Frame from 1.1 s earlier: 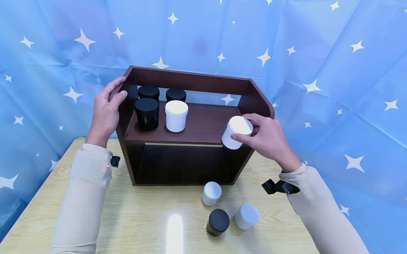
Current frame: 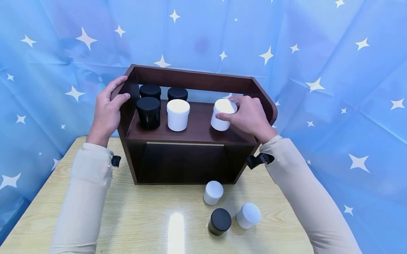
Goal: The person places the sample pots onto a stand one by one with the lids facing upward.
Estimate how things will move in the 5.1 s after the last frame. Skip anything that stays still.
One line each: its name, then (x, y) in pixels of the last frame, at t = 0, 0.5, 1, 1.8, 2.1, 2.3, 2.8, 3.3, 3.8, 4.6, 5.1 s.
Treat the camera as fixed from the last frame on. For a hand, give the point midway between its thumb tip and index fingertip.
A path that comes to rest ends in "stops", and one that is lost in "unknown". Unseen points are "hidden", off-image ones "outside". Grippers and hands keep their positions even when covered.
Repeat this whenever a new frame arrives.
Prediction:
white sample pot: (223, 114) (213, 109) (208, 106) (204, 102) stops
right hand: (228, 109) (218, 103) (213, 100) (209, 96) (209, 95) (209, 94) (212, 89) (227, 85) (230, 89) (230, 108) (228, 125)

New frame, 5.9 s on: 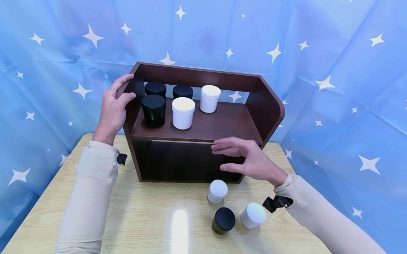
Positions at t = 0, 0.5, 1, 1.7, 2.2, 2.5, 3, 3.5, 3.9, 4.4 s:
right hand: (222, 155) (218, 168) (218, 176) (218, 186) (219, 189) (219, 189) (220, 190) (220, 189) stops

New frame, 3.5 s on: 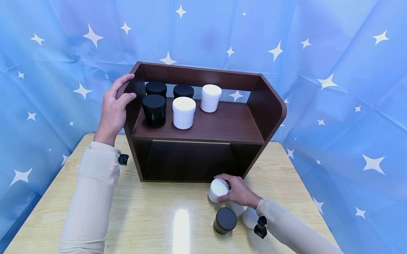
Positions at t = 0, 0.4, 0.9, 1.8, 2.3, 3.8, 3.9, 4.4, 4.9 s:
white sample pot: (218, 190) (218, 189) (216, 189) (215, 188) (215, 179) (222, 153) (223, 149) (224, 135) (221, 125)
right hand: (221, 189) (220, 188) (218, 188) (218, 185) (219, 175) (225, 146) (226, 143) (228, 128) (223, 116)

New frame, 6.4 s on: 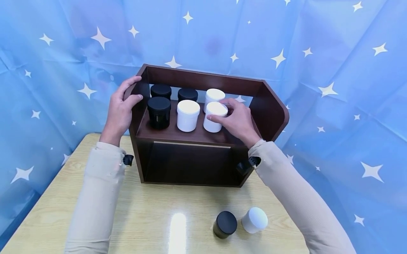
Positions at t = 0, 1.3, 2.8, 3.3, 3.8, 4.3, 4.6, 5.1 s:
right hand: (219, 109) (239, 121) (236, 178) (228, 198) (226, 209) (224, 215) (224, 219) (224, 223)

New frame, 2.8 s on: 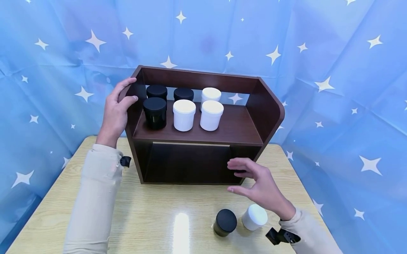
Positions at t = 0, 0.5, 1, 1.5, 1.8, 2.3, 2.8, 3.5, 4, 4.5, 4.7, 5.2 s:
black sample pot: (225, 222) (225, 222) (225, 222) (225, 222) (225, 222) (225, 222) (224, 222) (221, 218) (222, 216) (222, 210) (222, 208) (225, 204)
right hand: (233, 176) (225, 196) (225, 207) (223, 214) (224, 217) (224, 221) (223, 221) (221, 217) (221, 215) (221, 209) (221, 207) (223, 203)

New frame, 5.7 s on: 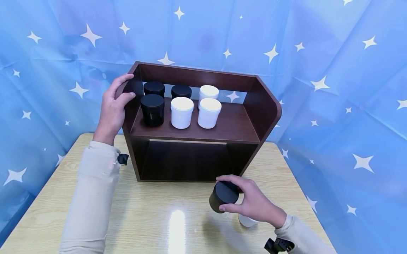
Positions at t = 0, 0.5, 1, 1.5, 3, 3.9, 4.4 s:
black sample pot: (224, 197) (226, 188) (231, 178) (241, 158) (244, 122) (237, 112) (238, 108)
right hand: (222, 194) (225, 185) (232, 173) (243, 152) (247, 111) (242, 100) (243, 96)

